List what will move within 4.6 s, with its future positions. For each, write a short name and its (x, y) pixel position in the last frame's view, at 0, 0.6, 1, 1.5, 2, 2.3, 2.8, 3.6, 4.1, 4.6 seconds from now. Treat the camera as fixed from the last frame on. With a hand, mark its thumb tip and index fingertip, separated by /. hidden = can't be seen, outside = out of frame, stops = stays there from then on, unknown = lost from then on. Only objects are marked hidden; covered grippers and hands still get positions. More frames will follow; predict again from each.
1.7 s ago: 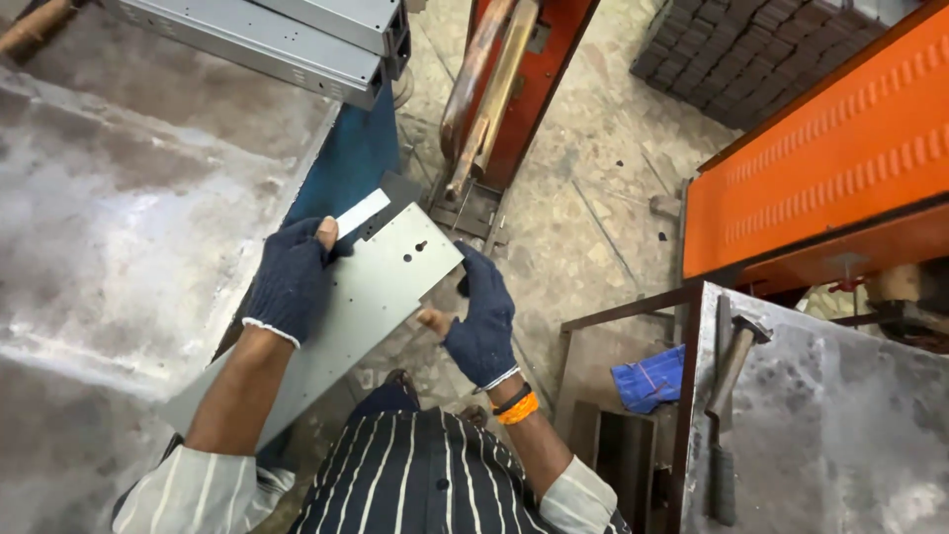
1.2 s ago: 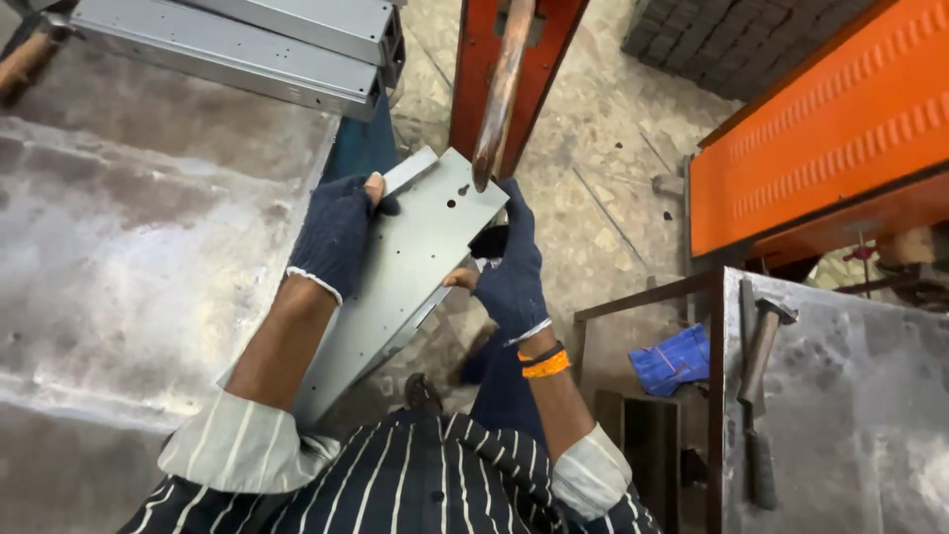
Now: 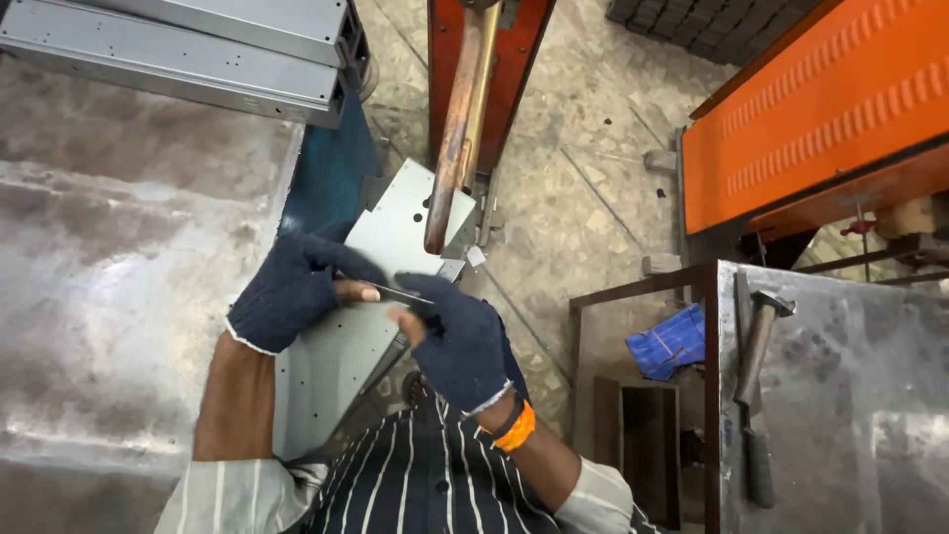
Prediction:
grey sheet-metal frame: (360, 319) (377, 305) (373, 304) (373, 304) (373, 311) (369, 310) (361, 317) (364, 331) stops
small flat metal plate: (397, 294) (489, 225) (471, 214) hidden hidden hidden hidden hidden hidden hidden
left hand: (377, 298)/(380, 275) (401, 238)/(390, 189) (402, 237)/(387, 196) (404, 232)/(389, 192) (408, 235)/(389, 196) (401, 239)/(381, 200) (397, 249)/(383, 209) (396, 262)/(372, 226) (398, 270)/(366, 231) (402, 263)/(372, 224)
right hand: (392, 320)/(412, 276) (504, 241)/(501, 225) (480, 209)/(473, 194) (464, 275)/(465, 189) (427, 249)/(471, 196) (440, 256)/(467, 201) (422, 275)/(459, 213) (457, 240)/(455, 226) (456, 239)/(456, 230) (463, 236)/(463, 225)

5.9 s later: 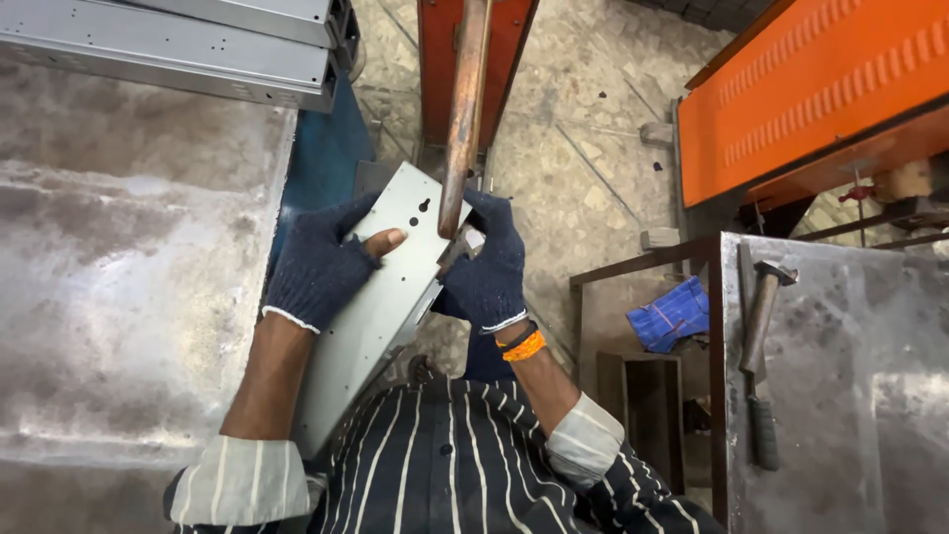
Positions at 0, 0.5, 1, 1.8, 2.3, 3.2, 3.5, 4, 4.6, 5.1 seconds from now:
grey sheet-metal frame: (371, 309) (374, 308) (370, 290) (318, 275) (346, 297) (464, 425) (544, 427) (821, 506) outside outside
small flat metal plate: hidden hidden hidden hidden hidden hidden (627, 360) (752, 267) (793, 303) (847, 334)
left hand: (402, 235)/(385, 198) (402, 236)/(387, 196) (415, 208)/(401, 179) (407, 205)/(369, 169) (401, 186)/(382, 202) (531, 342)/(530, 306) (603, 382)/(597, 367) (763, 278)/(751, 280) (807, 308)/(799, 310) (867, 347)/(840, 355)
right hand: (434, 249)/(462, 198) (438, 250)/(467, 204) (448, 228)/(476, 180) (439, 275)/(466, 217) (473, 253)/(483, 205) (558, 329)/(553, 317) (643, 450)/(635, 419) (732, 457)/(755, 469) outside outside

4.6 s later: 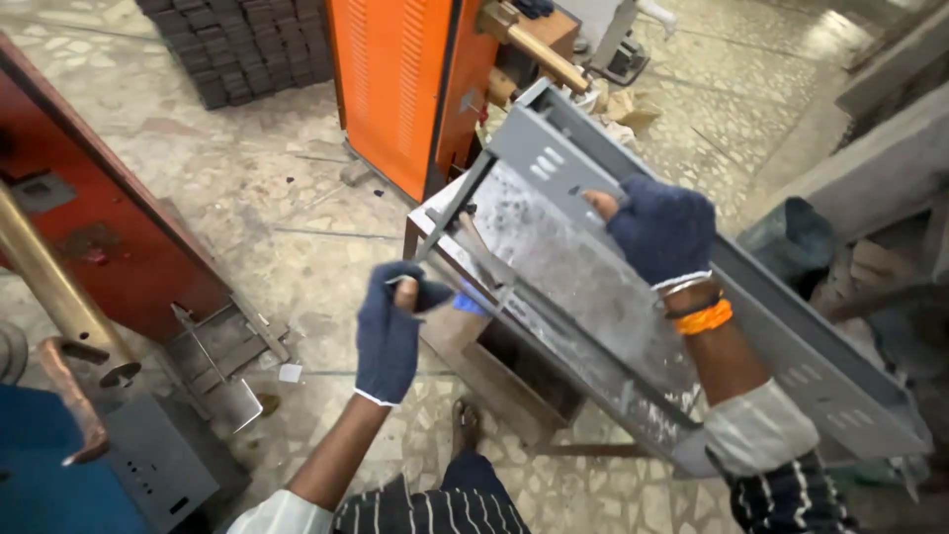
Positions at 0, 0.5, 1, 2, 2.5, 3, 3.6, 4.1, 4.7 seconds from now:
grey sheet-metal frame: (652, 297) (786, 93) (789, 67) outside stops
long flat file with black handle: (496, 284) (496, 284) (496, 284) (496, 284) (496, 284) (496, 284) (481, 275) (475, 338) (89, 487)
small flat metal plate: (400, 279) (488, 244) (497, 239) hidden hidden hidden hidden hidden hidden
left hand: (406, 278)/(417, 275) (502, 243)/(504, 257) (510, 236)/(511, 249) (362, 325)/(381, 316) (384, 390)/(377, 370) (418, 357)/(407, 330) (411, 362)/(413, 348) (382, 349)/(384, 338) outside
right hand: (585, 197)/(623, 207) (607, 111)/(635, 118) (620, 95)/(645, 99) (413, 311)/(414, 303) (354, 341)/(354, 355) (396, 339)/(386, 330) (510, 321)/(524, 305) (463, 341)/(464, 341) (270, 451)/(240, 425)

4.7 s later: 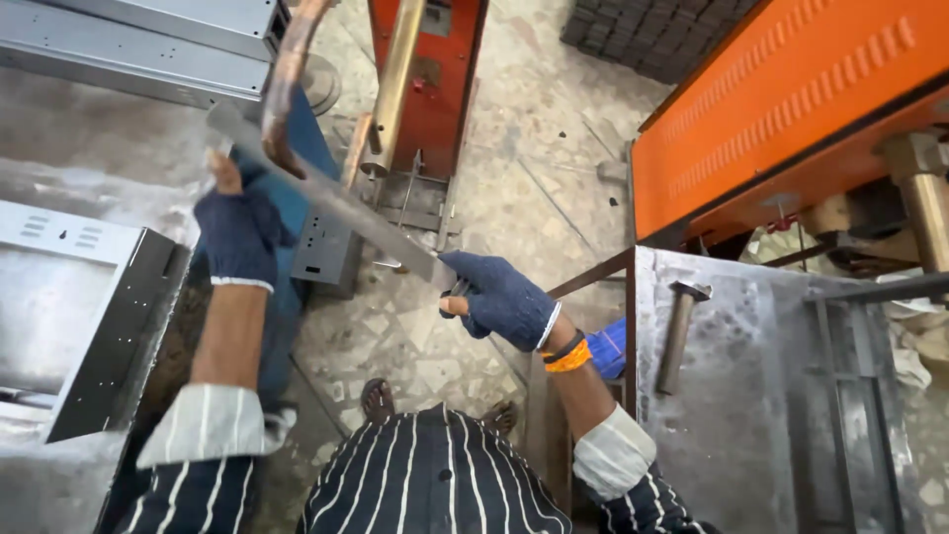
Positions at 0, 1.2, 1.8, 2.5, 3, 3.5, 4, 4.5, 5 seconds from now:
long flat file with black handle: (356, 215) (207, 183) (167, 173) (247, 206) (221, 176) (203, 157) (187, 154) (116, 172) (387, 294)
left hand: (221, 147)/(255, 177) (122, 130)/(156, 188) (96, 122)/(122, 170) (188, 175)/(185, 214) (137, 143)/(149, 185) (119, 121)/(134, 153) (99, 121)/(115, 154) (136, 156)/(144, 187) (330, 257)/(325, 289)
right hand: (444, 303)/(437, 267) (330, 233)/(346, 208) (297, 231)/(314, 204) (367, 253)/(380, 228) (347, 222)/(363, 196) (346, 209)/(360, 192) (345, 198)/(360, 175) (270, 246)/(285, 199) (438, 342)/(455, 317)

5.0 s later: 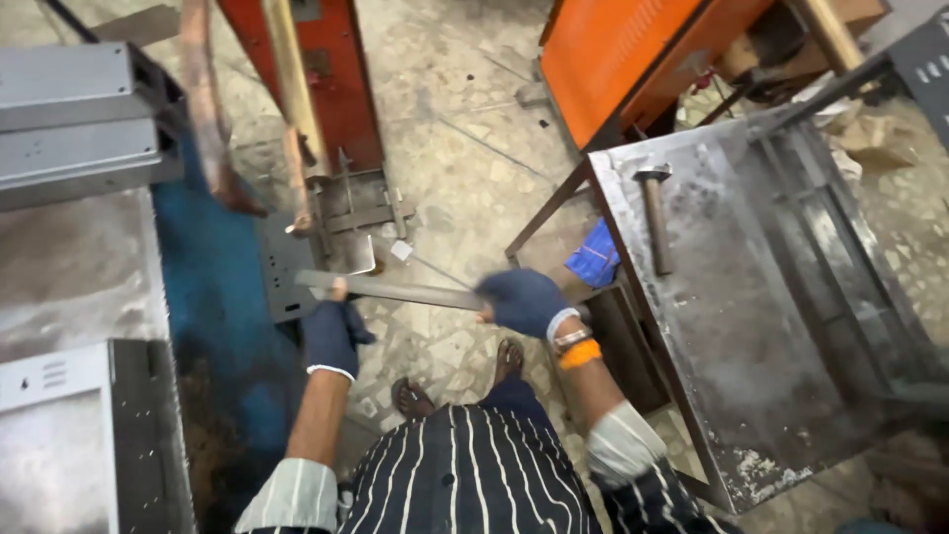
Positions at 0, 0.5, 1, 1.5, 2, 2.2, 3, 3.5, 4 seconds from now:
grey sheet-metal frame: (74, 445) (74, 445) (74, 445) (74, 445) outside outside (368, 359) (544, 365) (508, 391)
long flat file with black handle: (415, 294) (641, 211) (638, 222) (665, 238) stops
small flat metal plate: hidden (480, 265) (480, 242) hidden hidden hidden hidden hidden (377, 363)
left hand: (339, 283)/(348, 315) (504, 268)/(511, 278) (496, 239)/(507, 257) (321, 281)/(336, 289) (169, 390)/(160, 408) (190, 379)/(175, 395) (537, 254)/(535, 278) (443, 313)/(470, 346) (379, 349)/(428, 369)
right hand: (480, 318)/(484, 291) (626, 250)/(630, 255) (637, 251)/(644, 243) (458, 272)/(454, 255) (305, 329)/(297, 312) (311, 323)/(303, 306) (535, 277)/(506, 261) (505, 315)/(473, 279) (457, 293)/(426, 268)

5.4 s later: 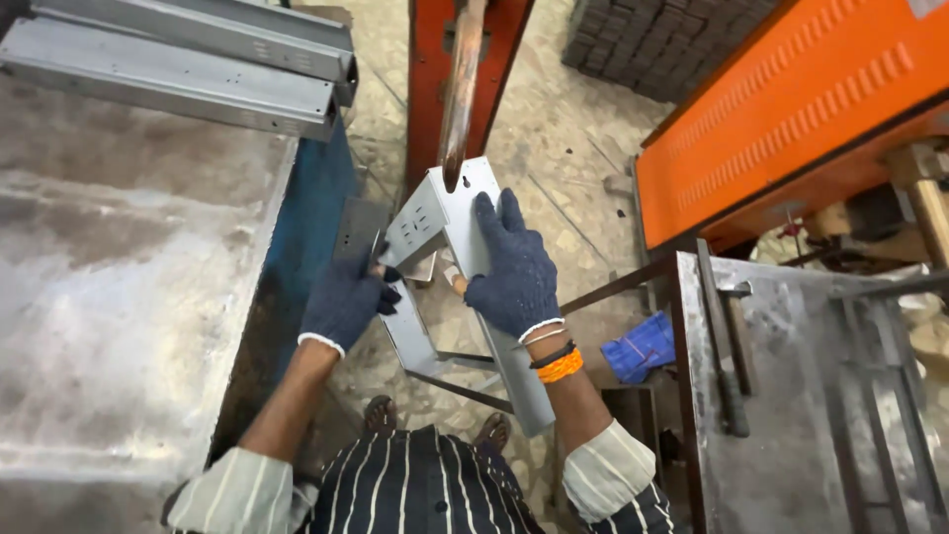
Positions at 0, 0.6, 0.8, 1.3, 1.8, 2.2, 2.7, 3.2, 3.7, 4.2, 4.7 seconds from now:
grey sheet-metal frame: (474, 304) (464, 272) (468, 266) (466, 267) (457, 266) (447, 271) (449, 291) (474, 297) (485, 293) (477, 274) (458, 291)
small flat metal plate: (375, 248) (411, 182) (413, 177) (423, 176) (431, 176) hidden hidden hidden hidden hidden hidden
left hand: (385, 268)/(395, 249) (415, 182)/(414, 170) (410, 181)/(412, 163) (432, 165)/(442, 154) (424, 227)/(439, 165) (472, 221)/(438, 165) (468, 223)/(441, 172) (456, 216)/(429, 176) (451, 228)/(430, 185) (450, 228)/(431, 185) (446, 223)/(440, 186)

